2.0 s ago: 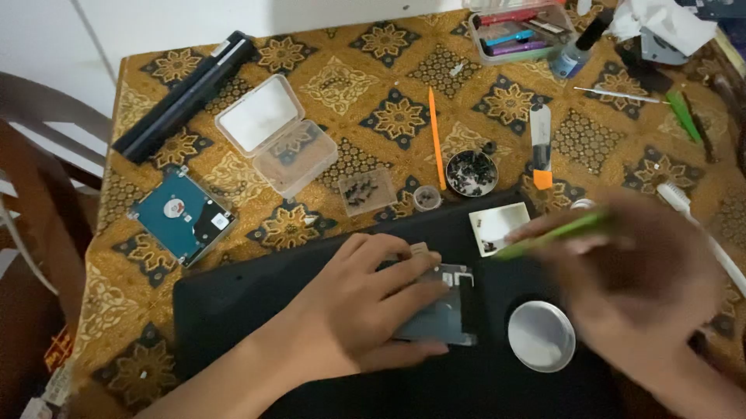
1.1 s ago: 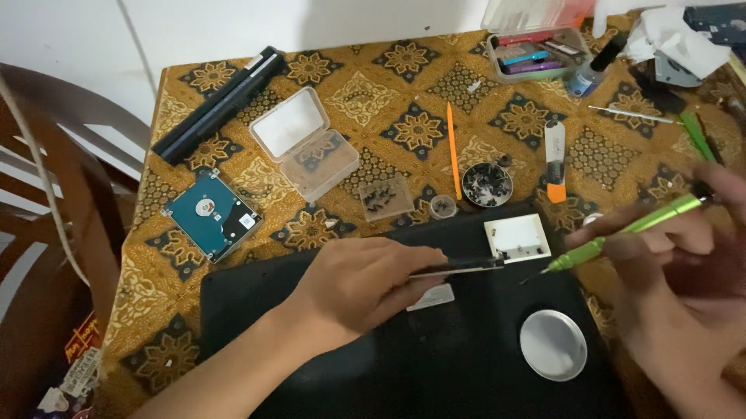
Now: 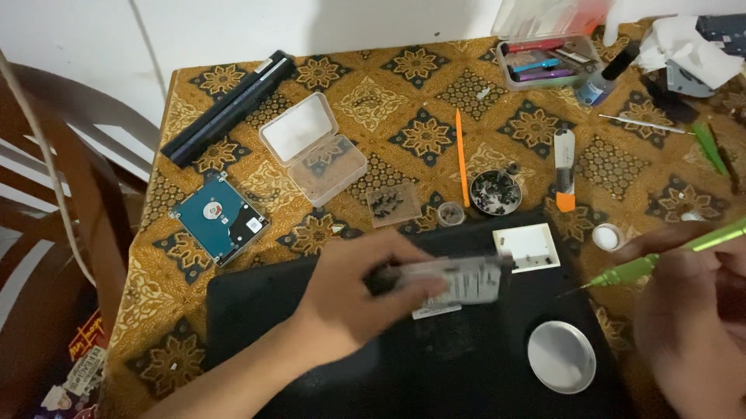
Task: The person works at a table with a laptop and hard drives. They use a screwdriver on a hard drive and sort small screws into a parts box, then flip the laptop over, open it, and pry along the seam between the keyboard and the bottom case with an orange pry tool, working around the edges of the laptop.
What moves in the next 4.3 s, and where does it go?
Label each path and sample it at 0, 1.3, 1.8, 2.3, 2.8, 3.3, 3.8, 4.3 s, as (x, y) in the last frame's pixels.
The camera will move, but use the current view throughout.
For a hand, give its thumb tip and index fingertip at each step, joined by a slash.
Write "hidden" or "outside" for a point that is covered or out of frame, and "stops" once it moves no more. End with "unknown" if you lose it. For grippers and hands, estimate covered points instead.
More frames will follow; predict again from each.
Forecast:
teal hard drive in metal bracket: (445, 282) (452, 293) (443, 289) (442, 287) (443, 290) (443, 293) (441, 296) (439, 297)
green precision screwdriver: (664, 257) (529, 306) (505, 318) (497, 319) (511, 330) (523, 336) (515, 338) (513, 339)
left hand: (430, 291)/(426, 274) (421, 352)/(456, 321) (431, 350)/(480, 317) (432, 351)/(478, 316) (434, 353)/(474, 319) (428, 350)/(478, 325) (432, 358)/(474, 328) (434, 358)/(472, 331)
right hand: (677, 246)/(663, 243) (544, 328)/(545, 269) (548, 351)/(529, 309) (508, 354)/(508, 305) (501, 370)/(522, 321) (511, 352)/(532, 321) (514, 352)/(517, 322) (523, 350)/(510, 343)

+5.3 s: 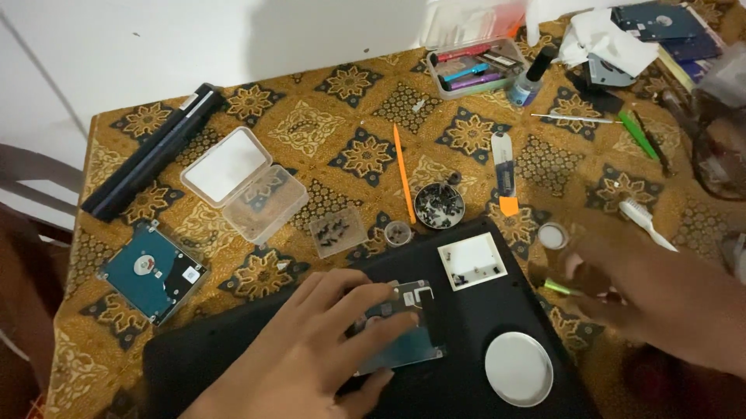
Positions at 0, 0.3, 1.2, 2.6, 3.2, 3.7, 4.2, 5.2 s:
teal hard drive in metal bracket: (396, 327) (402, 343) (403, 352) (398, 350) (407, 344) stops
green precision screwdriver: (569, 290) (575, 310) stops
small dark ring magnet: (455, 178) (455, 178) (455, 178) (447, 178) hidden hidden (479, 140) (464, 151)
left hand: (390, 372)/(408, 320) (397, 383)/(417, 336) (397, 379)/(408, 323) (395, 368)/(406, 321) (388, 353)/(402, 320) (388, 350)/(403, 320) (387, 350)/(403, 319) (390, 343)/(406, 313)
right hand: (582, 303)/(573, 271) (553, 301)/(556, 284) (475, 276)/(477, 260) (464, 182)/(454, 172) (457, 198)/(445, 178) (451, 193)/(444, 179) (484, 142)/(482, 128) (507, 297)/(480, 247)

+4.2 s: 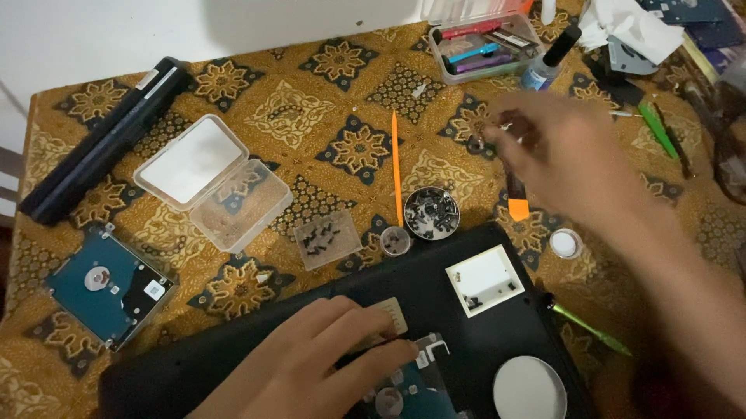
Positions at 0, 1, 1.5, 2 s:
teal hard drive in metal bracket: (414, 386) (413, 383) (412, 371) (421, 354)
small white screw tray: (485, 280) (477, 295) (465, 290) (462, 284)
small dark ring magnet: (490, 136) (470, 148) stops
left hand: (386, 387)/(405, 352) (389, 378)/(408, 345) (396, 386)/(419, 338) (388, 369)/(415, 341)
right hand: (497, 139)/(495, 123) (518, 319)/(489, 261) (496, 355)/(463, 332) (483, 341)/(438, 314)

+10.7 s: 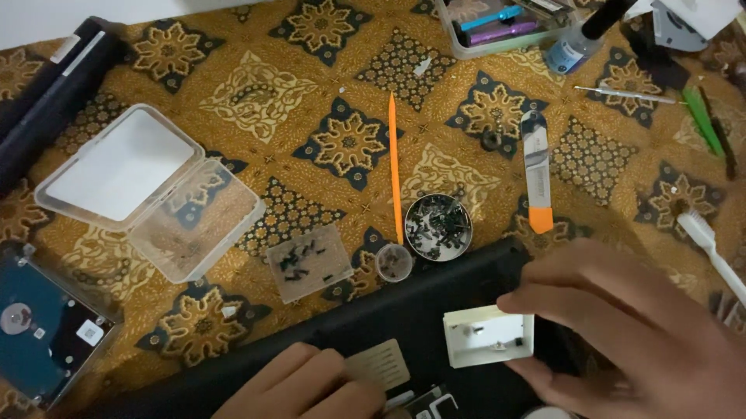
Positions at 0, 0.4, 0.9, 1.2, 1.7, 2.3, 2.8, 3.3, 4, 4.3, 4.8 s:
teal hard drive in metal bracket: (425, 407) (423, 406) (422, 409) outside outside outside outside outside outside outside outside
small white screw tray: (490, 336) (489, 334) (543, 205) (534, 168) (510, 175) stops
round tin lid marked MEN: (548, 414) (548, 414) (548, 414) (548, 414) (548, 414) (511, 230) (497, 182) (439, 211) (444, 221) (442, 215) (446, 211)
left hand: (394, 415)/(375, 410) (393, 416)/(376, 406) outside/(389, 416) outside outside outside outside outside outside outside outside
right hand: (518, 370)/(514, 310) (520, 367)/(519, 310) (557, 245)/(595, 175) (540, 211)/(595, 151) outside/(559, 331) (509, 315)/(501, 225) (505, 253)/(474, 167) (468, 244)/(430, 221) (437, 273)/(431, 208) (439, 257)/(420, 182) (432, 251)/(422, 189)

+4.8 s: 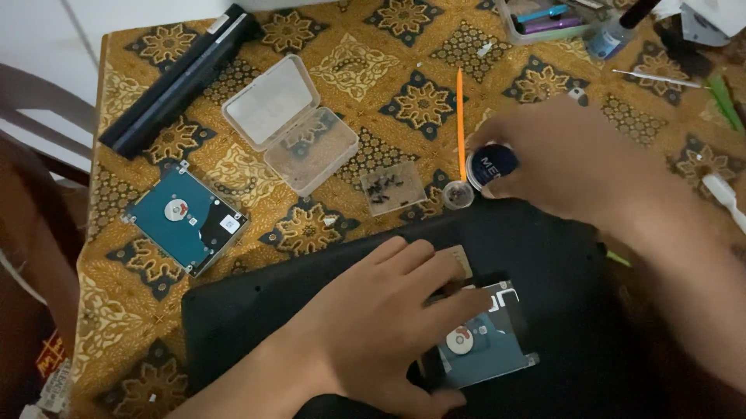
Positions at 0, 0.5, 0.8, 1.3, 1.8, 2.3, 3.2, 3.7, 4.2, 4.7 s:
teal hard drive in metal bracket: (478, 336) (471, 334) (485, 304) (419, 32) (412, 37) stops
green precision screwdriver: (620, 260) (620, 260) (620, 260) (620, 260) (620, 260) (620, 260) (620, 260) (620, 260) (620, 260) (690, 260)
left hand: (466, 399)/(486, 301) (452, 407)/(470, 299) (465, 389)/(455, 286) (483, 382)/(461, 328) (438, 310)/(424, 297) (417, 351)/(429, 287) outside outside outside/(269, 386) (373, 289)/(367, 228)
right hand: (482, 193)/(475, 146) (529, 413)/(479, 278) (532, 363)/(485, 244) (440, 66)/outside (494, 184)/(505, 131) outside outside/(598, 413) outside/(662, 396) (682, 337)/(686, 296) (705, 282)/(715, 267)

